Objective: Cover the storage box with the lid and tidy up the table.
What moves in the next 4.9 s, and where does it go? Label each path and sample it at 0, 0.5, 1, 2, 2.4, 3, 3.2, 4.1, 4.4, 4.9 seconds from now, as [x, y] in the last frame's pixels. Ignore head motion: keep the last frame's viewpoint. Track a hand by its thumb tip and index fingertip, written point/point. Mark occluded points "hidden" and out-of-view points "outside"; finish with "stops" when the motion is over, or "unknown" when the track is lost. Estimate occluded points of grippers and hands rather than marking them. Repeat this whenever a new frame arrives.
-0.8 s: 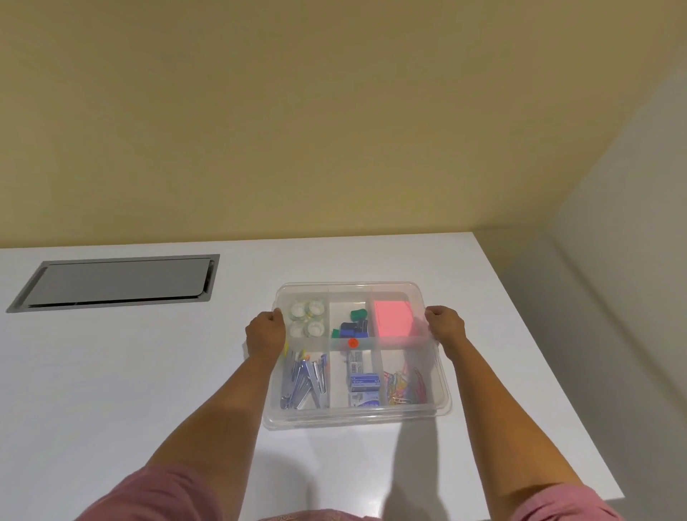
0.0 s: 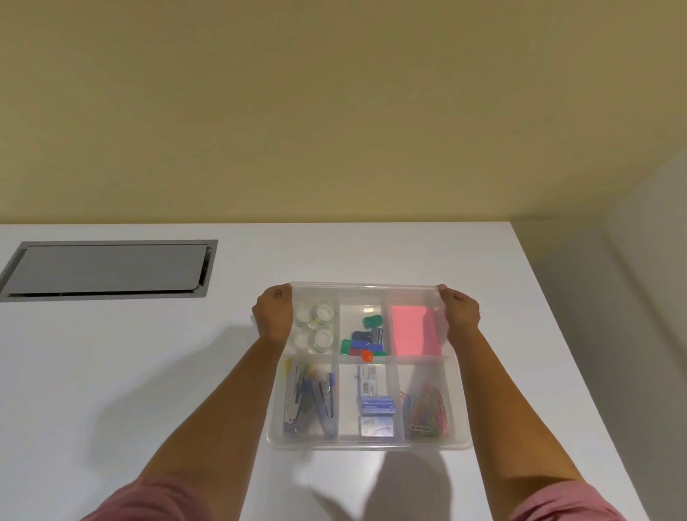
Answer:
left hand: [284, 286]/[292, 303] [285, 285]/[289, 304] [284, 284]/[285, 292] [264, 401]/[272, 402] [269, 426]/[276, 439] [267, 432]/[270, 423] [276, 424]/[262, 399] [319, 312]/[305, 284] [321, 315]/[312, 287] [322, 316]/[312, 289]
right hand: [441, 287]/[438, 290] [443, 285]/[433, 292] [444, 288]/[437, 291] [457, 386]/[450, 387] [461, 420]/[454, 411] [466, 419]/[462, 407] [462, 412]/[472, 389] [400, 308]/[409, 280] stops

